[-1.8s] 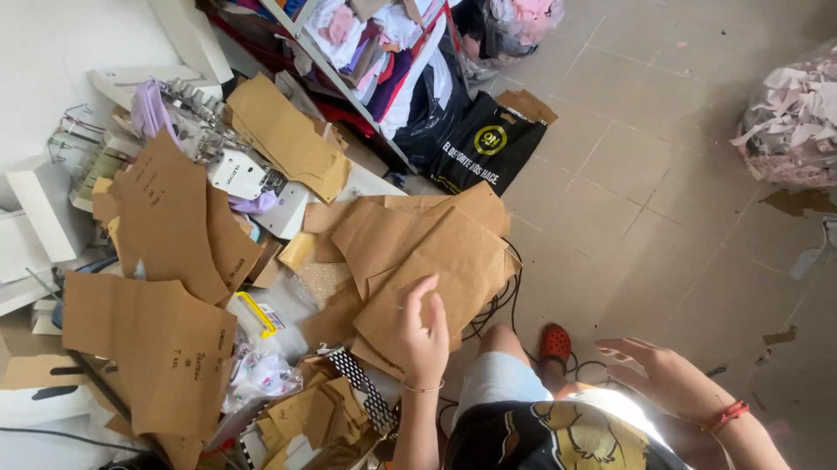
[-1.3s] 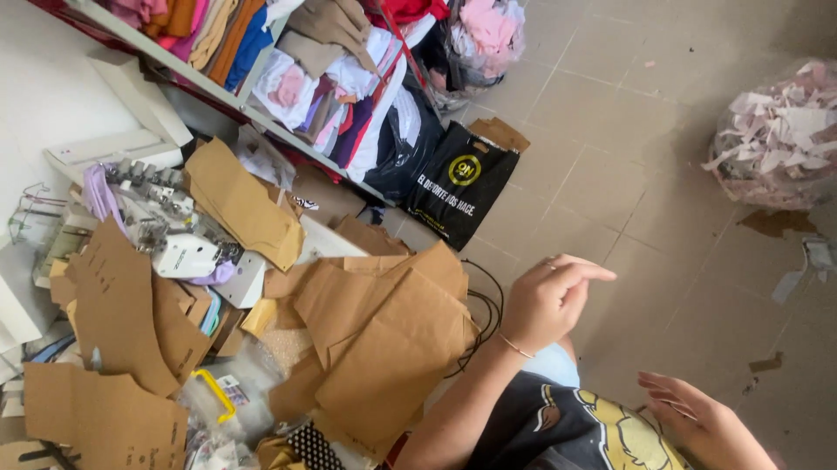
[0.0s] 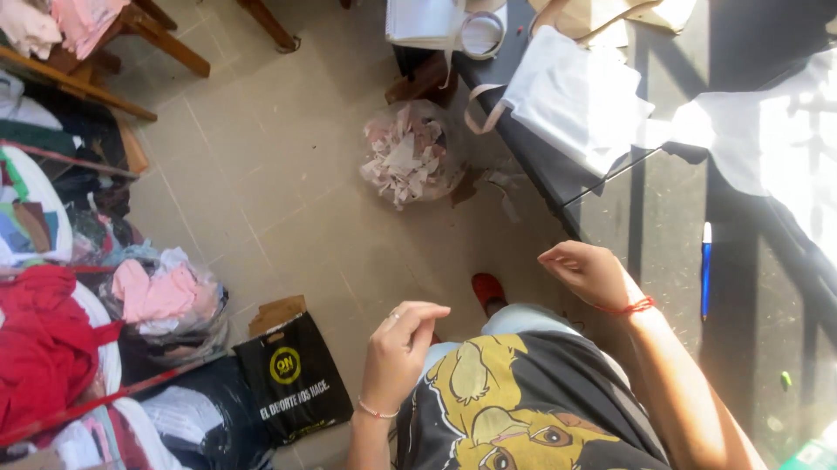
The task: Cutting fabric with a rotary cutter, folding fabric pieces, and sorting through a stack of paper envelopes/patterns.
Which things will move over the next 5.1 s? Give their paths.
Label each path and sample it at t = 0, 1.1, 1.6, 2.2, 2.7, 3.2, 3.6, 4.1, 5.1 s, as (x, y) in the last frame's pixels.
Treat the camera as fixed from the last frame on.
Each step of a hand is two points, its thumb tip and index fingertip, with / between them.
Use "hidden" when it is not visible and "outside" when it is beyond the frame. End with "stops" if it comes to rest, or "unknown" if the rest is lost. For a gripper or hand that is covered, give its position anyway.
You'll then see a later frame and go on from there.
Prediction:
small white fabric scrap: hidden hidden hidden (398, 134) (388, 107) (307, 234) (176, 355) (80, 469) outside
left hand: (430, 320)/(446, 316) (295, 222)/(303, 215) unknown
right hand: (547, 267)/(541, 265) (412, 193)/(410, 189) (404, 159)/(404, 153) (406, 130)/(407, 123) (400, 106)/(404, 104) (304, 227)/(312, 230) (158, 355)/(171, 355) outside/(80, 469) outside

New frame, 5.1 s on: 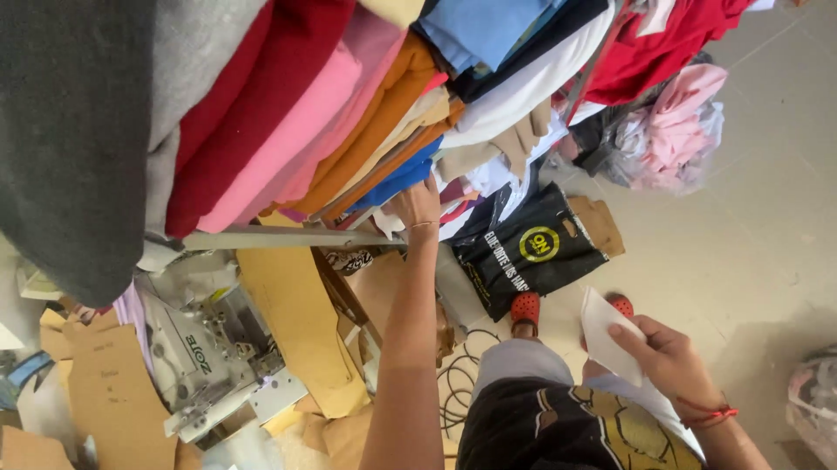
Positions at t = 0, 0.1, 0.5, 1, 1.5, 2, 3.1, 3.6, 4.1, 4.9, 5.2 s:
small white fabric scrap: (609, 336) (598, 330) (564, 320) (618, 352) (653, 383) (677, 384) hidden hidden hidden outside outside
medium white fabric piece: hidden (418, 199) (423, 201) (597, 281) (629, 305) (631, 310) (695, 340) (708, 343) (799, 421) outside outside
left hand: (427, 163)/(410, 157) (451, 198)/(445, 198) (466, 235)/(457, 230) (502, 291)/(492, 262) (595, 344)/(581, 284) (591, 340)/(583, 283) (648, 355)/(663, 290) (644, 351)/(640, 346) (752, 326)/(729, 337) outside outside
right hand: (614, 328)/(610, 343) (603, 326)/(597, 336) (569, 313)/(569, 328) (626, 355)/(616, 337) (631, 358)/(625, 370) (649, 355)/(637, 362) (758, 340)/(713, 324) (814, 336)/(696, 298) outside/(766, 374) outside outside

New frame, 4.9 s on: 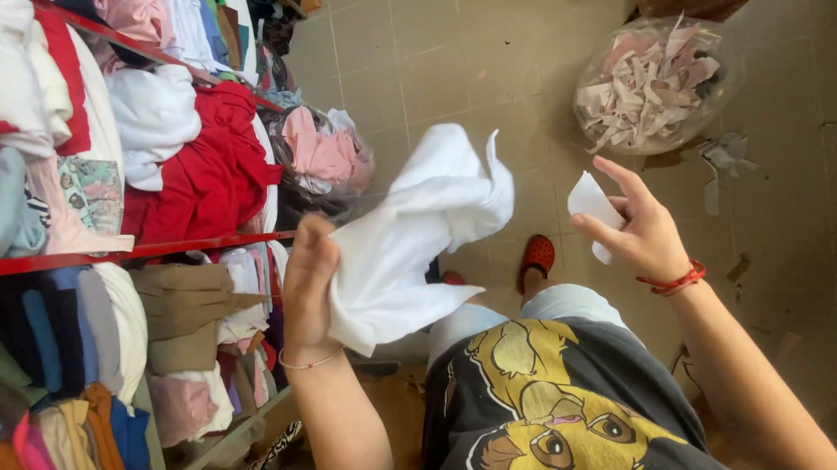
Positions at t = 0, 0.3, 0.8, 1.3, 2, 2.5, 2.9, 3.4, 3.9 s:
small white fabric scrap: (592, 211) (610, 125) (682, 67) (758, 183) outside outside hidden hidden hidden
medium white fabric piece: (408, 242) (451, 234) (500, 156) (604, 117) (696, 45) (794, 92) outside hidden hidden
left hand: (330, 243)/(330, 249) (384, 217)/(379, 221) (386, 173)/(377, 164) (535, 81)/(517, 84) (684, 62)/(711, 44) outside outside unknown
right hand: (577, 223)/(598, 162) (533, 178)/(535, 162) (656, 131)/(692, 108) (726, 159)/(749, 141) (699, 117)/(726, 29) (733, 168)/(724, 151) outside outside outside

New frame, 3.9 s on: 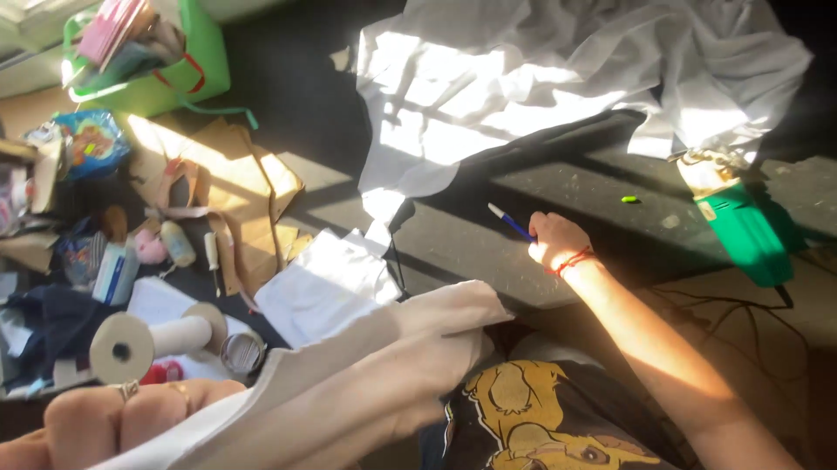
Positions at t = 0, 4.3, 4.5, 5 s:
medium white fabric piece: (353, 385) (498, 235) stops
large ragged white fabric remnant: (569, 81) (461, 104) (463, 104) (443, 91)
blue pen with white tip: (514, 226) (614, 198) stops
left hand: (197, 467)/(160, 452) (377, 401)/(386, 379) (357, 365)/(366, 344) (262, 301)/(276, 271)
right hand: (533, 252)/(536, 241) (543, 55)/(533, 52) (582, 27)/(574, 22) outside

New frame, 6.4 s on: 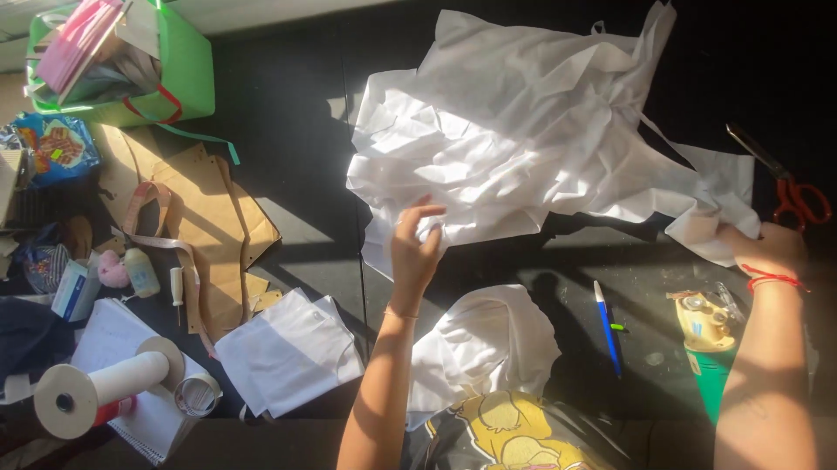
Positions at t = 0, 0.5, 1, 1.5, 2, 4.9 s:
large ragged white fabric remnant: (523, 141) (505, 137) (513, 130) (502, 246) (479, 188) outside
left hand: (435, 231)/(444, 215) (388, 242)/(362, 228) (421, 209)/(408, 216) (414, 309)/(434, 299) (460, 274)/(459, 234) unknown
right hand: (718, 225)/(740, 245) (490, 188)/(485, 180) (574, 176)/(594, 170) (619, 243)/(616, 237) (557, 258)/(566, 263) outside

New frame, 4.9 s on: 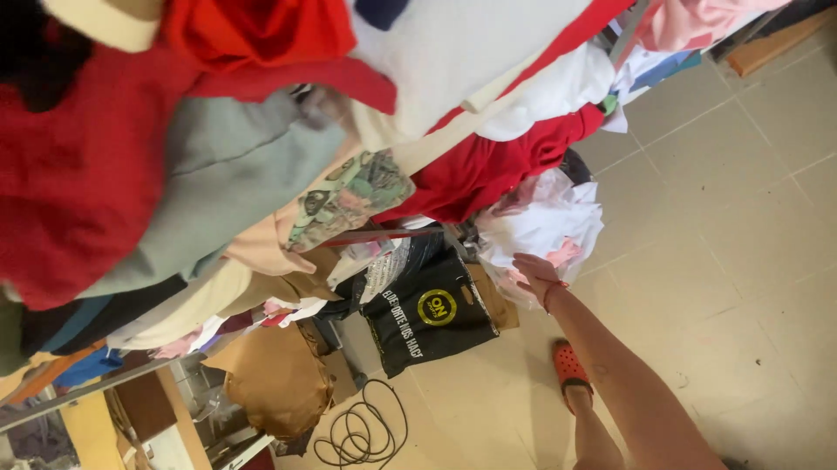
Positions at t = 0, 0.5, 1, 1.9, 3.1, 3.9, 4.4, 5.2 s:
right hand: (512, 260)/(517, 252) (555, 302)/(560, 293) outside outside outside outside outside outside

